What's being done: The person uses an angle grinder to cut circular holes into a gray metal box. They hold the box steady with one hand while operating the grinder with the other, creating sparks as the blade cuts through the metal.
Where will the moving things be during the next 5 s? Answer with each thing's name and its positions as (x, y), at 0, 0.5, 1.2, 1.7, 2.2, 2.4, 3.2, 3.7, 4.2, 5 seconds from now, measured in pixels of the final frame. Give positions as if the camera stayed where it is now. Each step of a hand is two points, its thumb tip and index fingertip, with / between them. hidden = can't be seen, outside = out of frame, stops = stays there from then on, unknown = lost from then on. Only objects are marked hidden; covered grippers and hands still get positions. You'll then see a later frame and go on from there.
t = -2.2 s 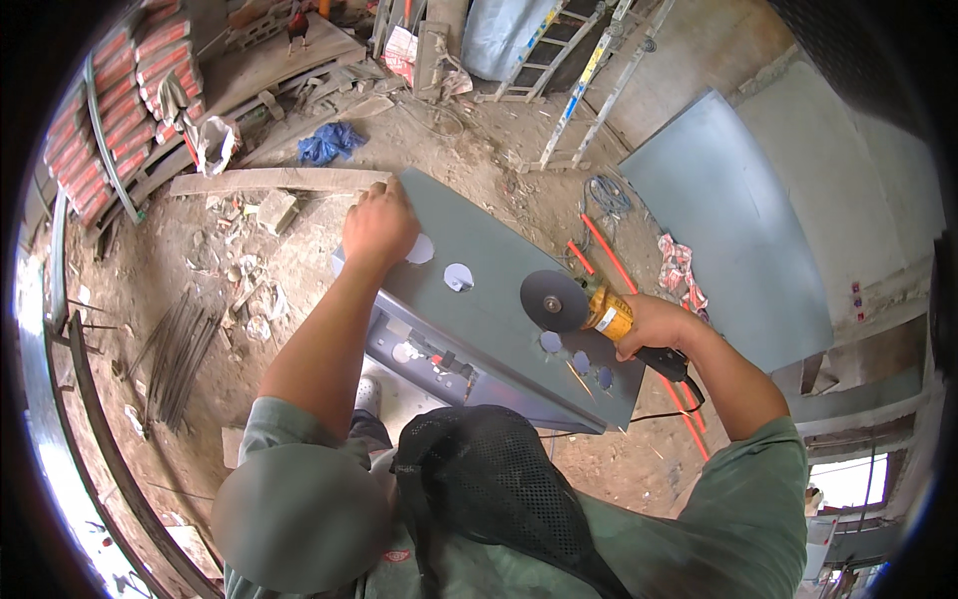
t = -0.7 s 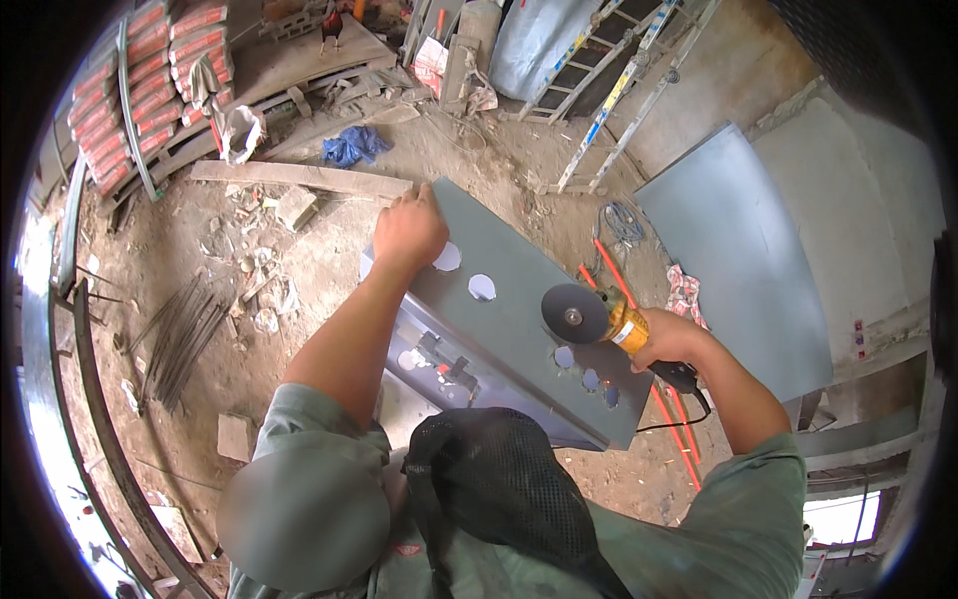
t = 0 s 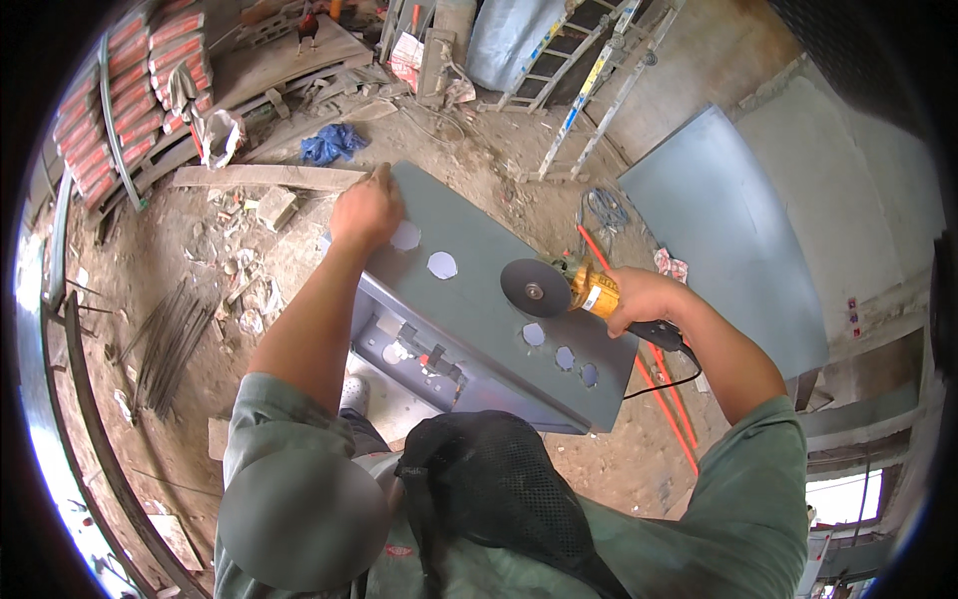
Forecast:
yellow angle grinder: (597, 297) (595, 292) (596, 289) (599, 283) (640, 273) (627, 268) (578, 260) (575, 257) (574, 253) (598, 254)
left hand: (390, 182)/(383, 178) (394, 181)/(384, 173) (396, 178)/(386, 166) (391, 170)/(381, 160) (385, 171)/(379, 158) (391, 210)/(389, 188) (556, 406)/(566, 384) (549, 405)/(564, 388) (551, 404)/(565, 388) (557, 403)/(563, 383)
right hand: (613, 335)/(604, 310) (615, 328)/(605, 302) (616, 323)/(609, 291) (615, 318)/(605, 285) (651, 314)/(640, 280) (641, 307)/(631, 276) (603, 296)/(587, 267) (604, 290)/(589, 267) (603, 285)/(585, 258) (614, 292)/(597, 270)

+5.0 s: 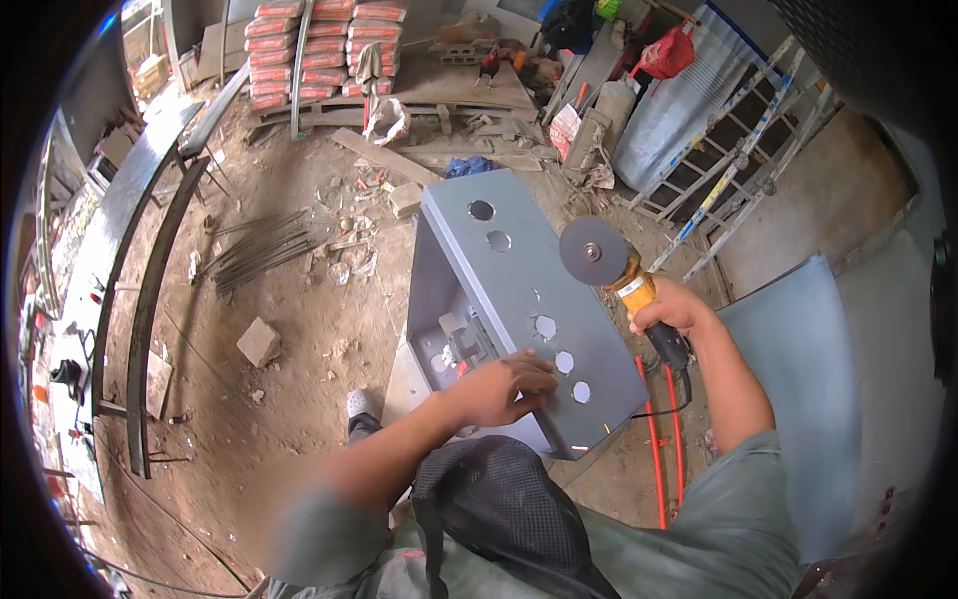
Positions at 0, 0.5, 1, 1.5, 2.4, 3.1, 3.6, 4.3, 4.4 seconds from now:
yellow angle grinder: (633, 291) (724, 333) (701, 277) (605, 257) (597, 255) (594, 252) (590, 247) (584, 231) (584, 229)
left hand: (541, 403)/(554, 388) (551, 403)/(553, 380) (549, 419)/(548, 391) (600, 408)/(577, 404) (603, 403)/(578, 404) stops
right hand: (637, 330)/(630, 308) (713, 363)/(711, 336) (702, 314)/(692, 287) (627, 288)/(611, 264) (622, 283)/(605, 263) (621, 277)/(604, 257) (618, 270)/(600, 250) (617, 254)/(593, 232) (616, 252)/(592, 231)

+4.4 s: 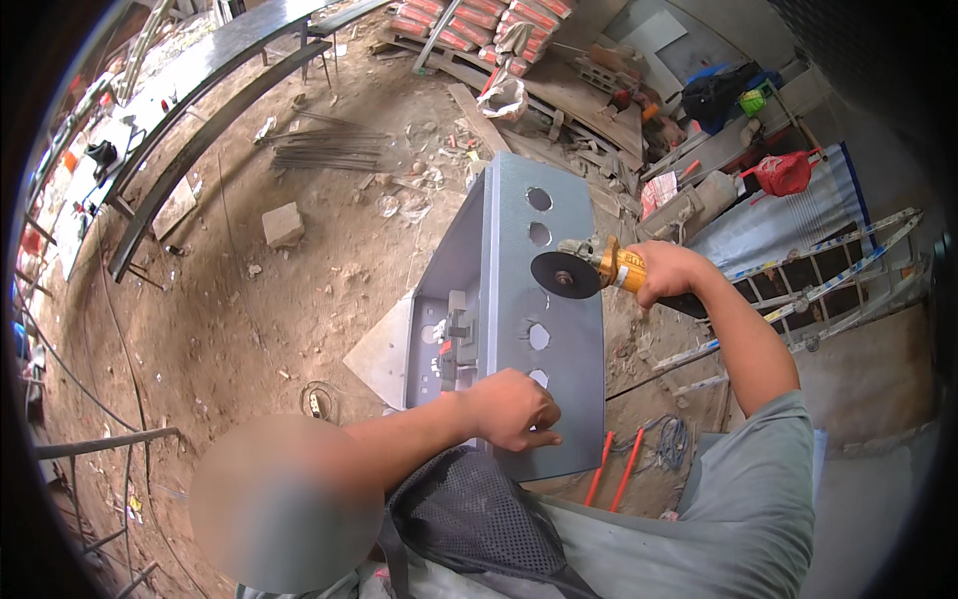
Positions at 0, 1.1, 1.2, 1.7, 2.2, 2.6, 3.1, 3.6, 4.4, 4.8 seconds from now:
yellow angle grinder: (626, 270) (621, 261) (622, 261) (685, 331) (687, 510) (637, 518) (610, 469) (584, 461) (520, 416) (523, 410)
left hand: (554, 439)/(530, 427) (555, 439)/(532, 427) (555, 439)/(533, 426) (455, 404)/(445, 398) (223, 392)/(220, 406) (202, 274)/(199, 286) (368, 193)/(369, 190) (553, 204)/(569, 197) (540, 207)/(567, 212) (541, 207)/(572, 210)
right hand: (646, 307)/(633, 277) (644, 295)/(625, 255) (644, 293)/(625, 255) (670, 362)/(668, 328) (657, 519)/(666, 496) (623, 511)/(627, 495) (575, 467)/(592, 450) (542, 448)/(580, 445) (472, 393)/(508, 426) (473, 382)/(503, 420)

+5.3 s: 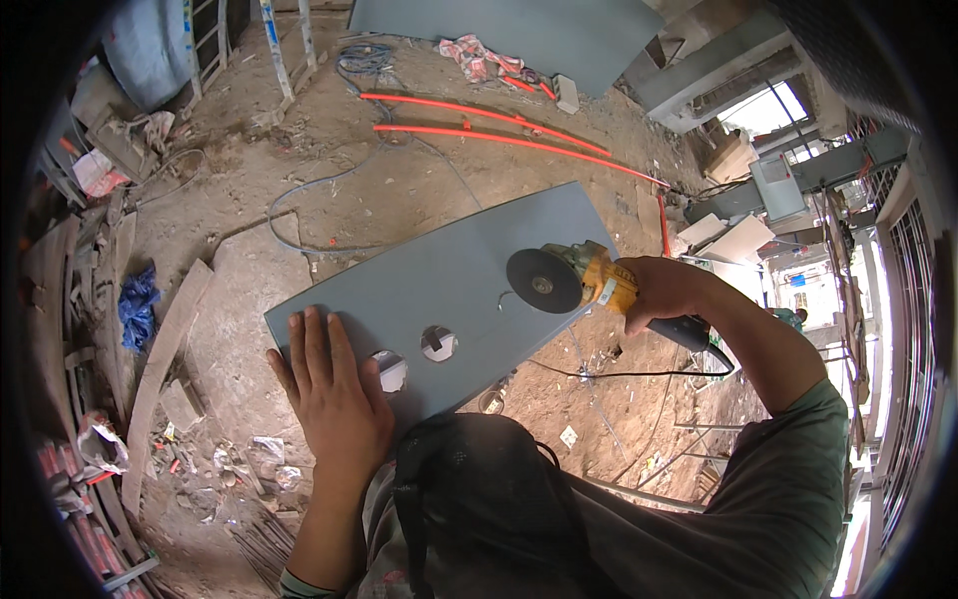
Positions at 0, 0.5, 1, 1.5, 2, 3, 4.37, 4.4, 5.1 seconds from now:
yellow angle grinder: (612, 288) (612, 286) (613, 287) (614, 287) (619, 287) (622, 317) (607, 359) (606, 359) (604, 366)
right hand: (636, 335)/(622, 297) (635, 335)/(620, 296) (635, 334)/(618, 295) (634, 333)/(617, 297) (636, 335)/(625, 300) (622, 365)/(611, 322) (588, 400)/(599, 372) (587, 400)/(599, 372) (585, 405)/(599, 381)

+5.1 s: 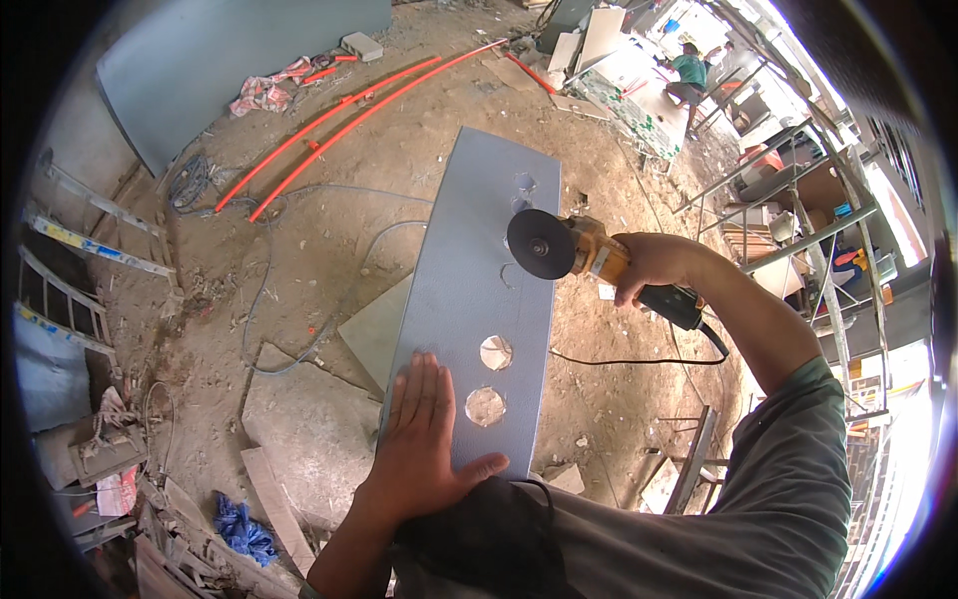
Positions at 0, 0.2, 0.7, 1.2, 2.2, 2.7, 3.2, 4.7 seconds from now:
yellow angle grinder: (606, 261) (606, 261) (606, 257) (606, 254) (615, 258) (615, 297) (607, 301) (636, 314)
right hand: (618, 303)/(610, 271) (620, 303)/(611, 271) (621, 299)/(613, 271) (624, 294)/(614, 267) (626, 303)/(623, 279) (614, 340)/(618, 321) (605, 346)/(614, 328) (626, 353)/(625, 330)

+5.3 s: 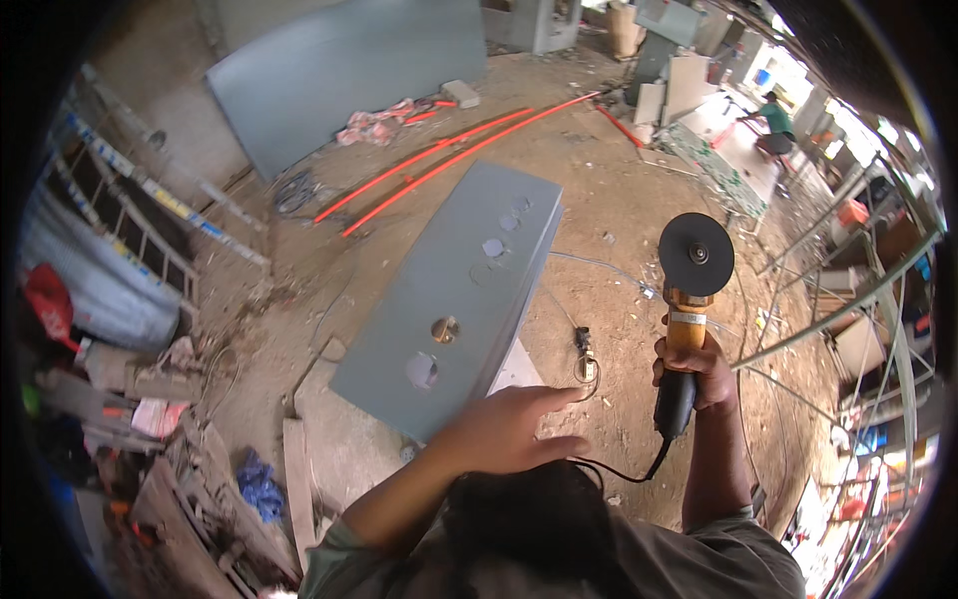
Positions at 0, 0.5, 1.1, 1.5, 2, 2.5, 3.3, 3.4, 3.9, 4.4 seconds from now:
yellow angle grinder: (687, 323) (668, 271) (591, 244) (574, 252) (569, 251) (567, 251) (562, 253) (561, 253) (567, 251) (584, 232)
left hand: (578, 453)/(575, 391) (702, 360)/(678, 328) (626, 246)/(642, 254) (583, 233)/(613, 228) (575, 228)/(602, 225) (571, 228)/(597, 223) (563, 228)/(597, 227) (560, 229)/(594, 226) (570, 226)/(602, 230) (605, 228)/(618, 235)
right hand: (668, 355)/(663, 326) (656, 301)/(656, 276) (618, 275)/(596, 233) (611, 270)/(589, 237) (597, 263)/(581, 238) (592, 263)/(575, 238) (592, 267)/(577, 243) (590, 268)/(575, 245) (602, 271)/(580, 242) (609, 265)/(579, 241)

